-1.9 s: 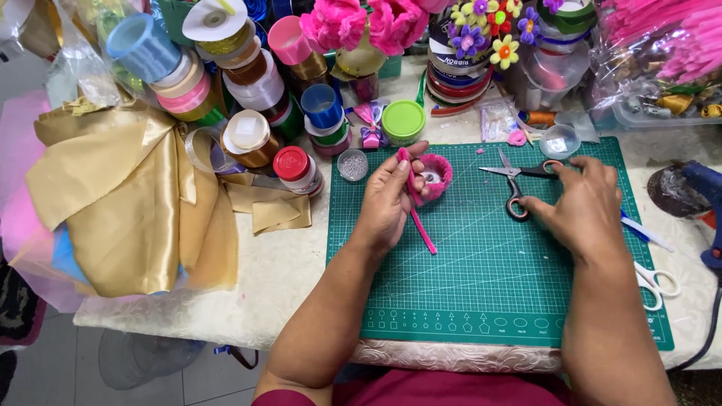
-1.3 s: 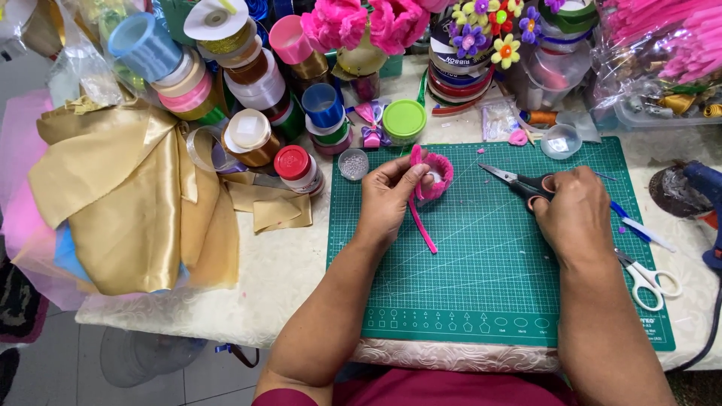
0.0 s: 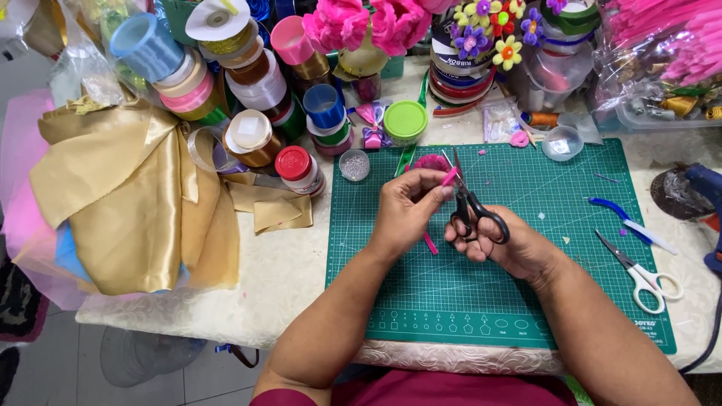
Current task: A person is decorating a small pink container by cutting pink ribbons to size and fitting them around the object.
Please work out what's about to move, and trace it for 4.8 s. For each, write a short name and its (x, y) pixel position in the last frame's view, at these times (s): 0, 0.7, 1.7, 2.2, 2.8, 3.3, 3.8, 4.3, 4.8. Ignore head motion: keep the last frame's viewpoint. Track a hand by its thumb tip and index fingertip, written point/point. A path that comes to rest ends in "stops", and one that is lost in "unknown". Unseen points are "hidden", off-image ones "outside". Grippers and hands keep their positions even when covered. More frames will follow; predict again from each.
black-handled scissors: (467, 201) (471, 199) (527, 176) stops
fuzzy pink container: (431, 167) (431, 167) (433, 174) (434, 166) (439, 162) (444, 164) (445, 166) (440, 166) (448, 169)
short fuzzy pink strip: (449, 178) (452, 180) (468, 218) (461, 202) (436, 171) (437, 173) (442, 180) stops
left hand: (455, 186)/(456, 175) (456, 188)/(459, 178) (446, 197)/(439, 175) (436, 175)/(429, 168) (438, 176)/(432, 171) (442, 176)/(435, 175) (441, 173)/(438, 178) (436, 170)/(434, 179) (437, 169)/(441, 176)
right hand: (478, 221)/(457, 231) (488, 211)/(474, 234) (510, 205)/(507, 195) (478, 204)/(475, 201) (458, 180)/(451, 178) (464, 185)/(451, 183) (463, 187)/(461, 179) (464, 187)/(462, 184) (465, 187)/(472, 183)

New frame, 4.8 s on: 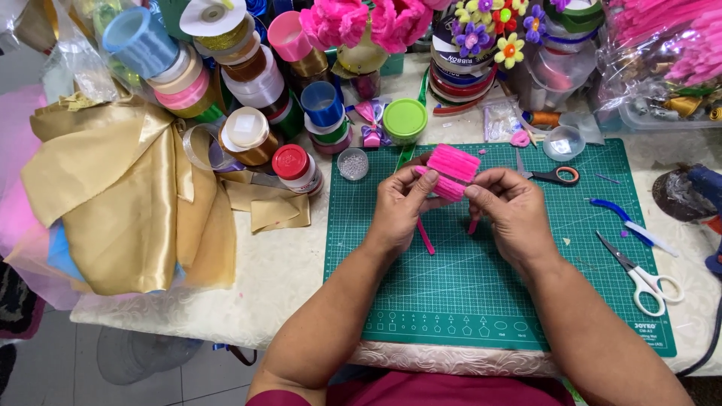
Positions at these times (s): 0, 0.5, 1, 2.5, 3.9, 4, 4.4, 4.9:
fuzzy pink container: (449, 171) (450, 168) (453, 167) (462, 171) (414, 148) (417, 149) (422, 150) (435, 164)
short fuzzy pink strip: (443, 182) (448, 182) (449, 184) (452, 184) (416, 164) (420, 165) (425, 166) (437, 176)
short fuzzy pink strip: (473, 224) (473, 224) (473, 224) (473, 224) (473, 224) (472, 213) (468, 201) (462, 184)
left hand: (437, 170)/(442, 177) (443, 178)/(442, 186) (445, 182)/(444, 188) (437, 176)/(427, 172) (408, 157)/(403, 150) (414, 157)/(407, 150) (419, 161)/(415, 157) (433, 165)/(429, 166)
right hand: (466, 188)/(473, 184) (472, 180)/(472, 173) (471, 186)/(466, 182) (460, 194)/(463, 204) (480, 212)/(495, 216) (478, 215)/(488, 222) (467, 212)/(479, 217) (490, 180)/(487, 179)

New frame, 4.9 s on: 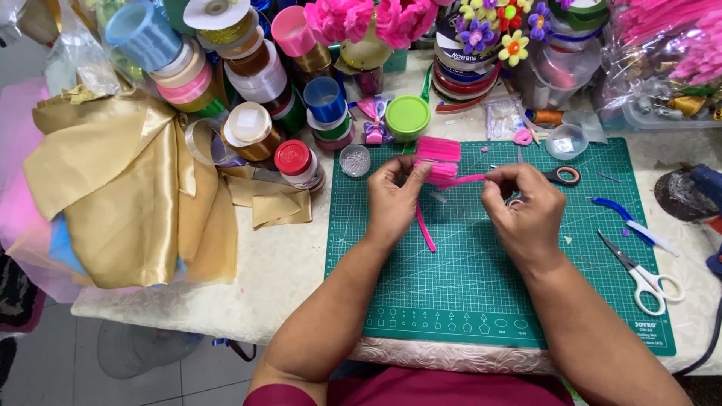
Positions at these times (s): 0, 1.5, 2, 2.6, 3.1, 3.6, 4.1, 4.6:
fuzzy pink container: (437, 161) (451, 175) (447, 172) (453, 173) (456, 170) (457, 169) (462, 169) (470, 168)
short fuzzy pink strip: (465, 179) (450, 176) (447, 174) (450, 178) (451, 178) (457, 185) (459, 184) (463, 181)
left hand: (434, 163)/(430, 163) (448, 176)/(446, 170) (446, 170)/(445, 168) (451, 179)/(447, 175) (449, 179)/(447, 176) (455, 186)/(449, 187) (450, 185)/(453, 183) (448, 180)/(428, 165)
right hand: (491, 178)/(488, 177) (474, 184)/(469, 187) (474, 185)/(476, 179) (468, 186)/(470, 184) (476, 184)/(484, 180) (475, 184)/(470, 175) (479, 185)/(476, 180) (477, 184)/(474, 189)

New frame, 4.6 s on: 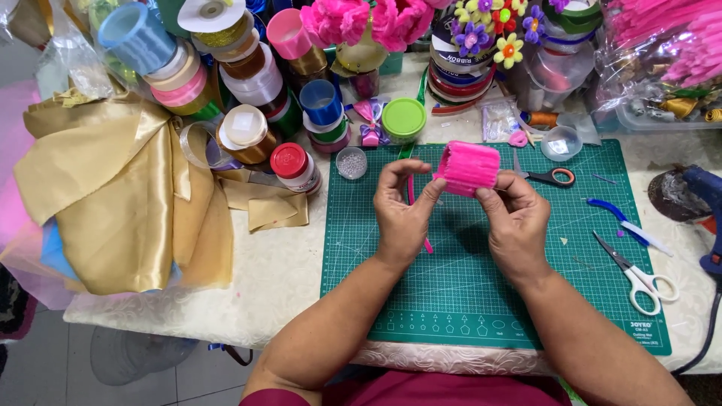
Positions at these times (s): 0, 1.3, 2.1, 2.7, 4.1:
fuzzy pink container: (468, 169) (463, 166) (457, 170) (453, 171) (431, 174)
left hand: (445, 181)/(426, 166) (442, 177)/(440, 178) (445, 178)/(444, 180) (441, 182)/(424, 150) (413, 169)/(425, 151)
right hand: (475, 184)/(472, 189) (472, 182)/(472, 188) (470, 176)/(470, 181) (464, 182)/(466, 188) (547, 145)/(593, 126)

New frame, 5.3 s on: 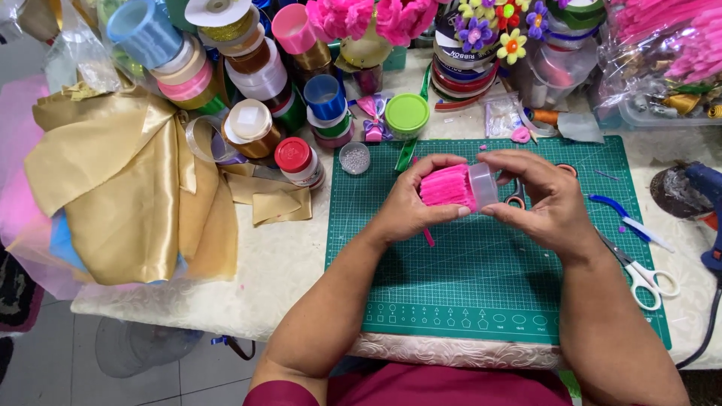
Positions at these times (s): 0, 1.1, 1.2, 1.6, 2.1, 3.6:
fuzzy pink container: (448, 188) (444, 192) (442, 194) (448, 207) (449, 205) (431, 182)
small clear plastic cup: (483, 186) (472, 185) (468, 183) (467, 184) (469, 183) (457, 176)
left hand: (468, 218)/(463, 163) (466, 205)/(461, 165) (458, 193)/(458, 164) (445, 182)/(470, 174) (442, 182)/(468, 174) (463, 193)/(447, 154)
right hand: (480, 210)/(488, 160) (469, 209)/(474, 158) (468, 203)/(468, 157) (475, 201)/(464, 165) (473, 205)/(469, 164) (480, 186)/(477, 156)

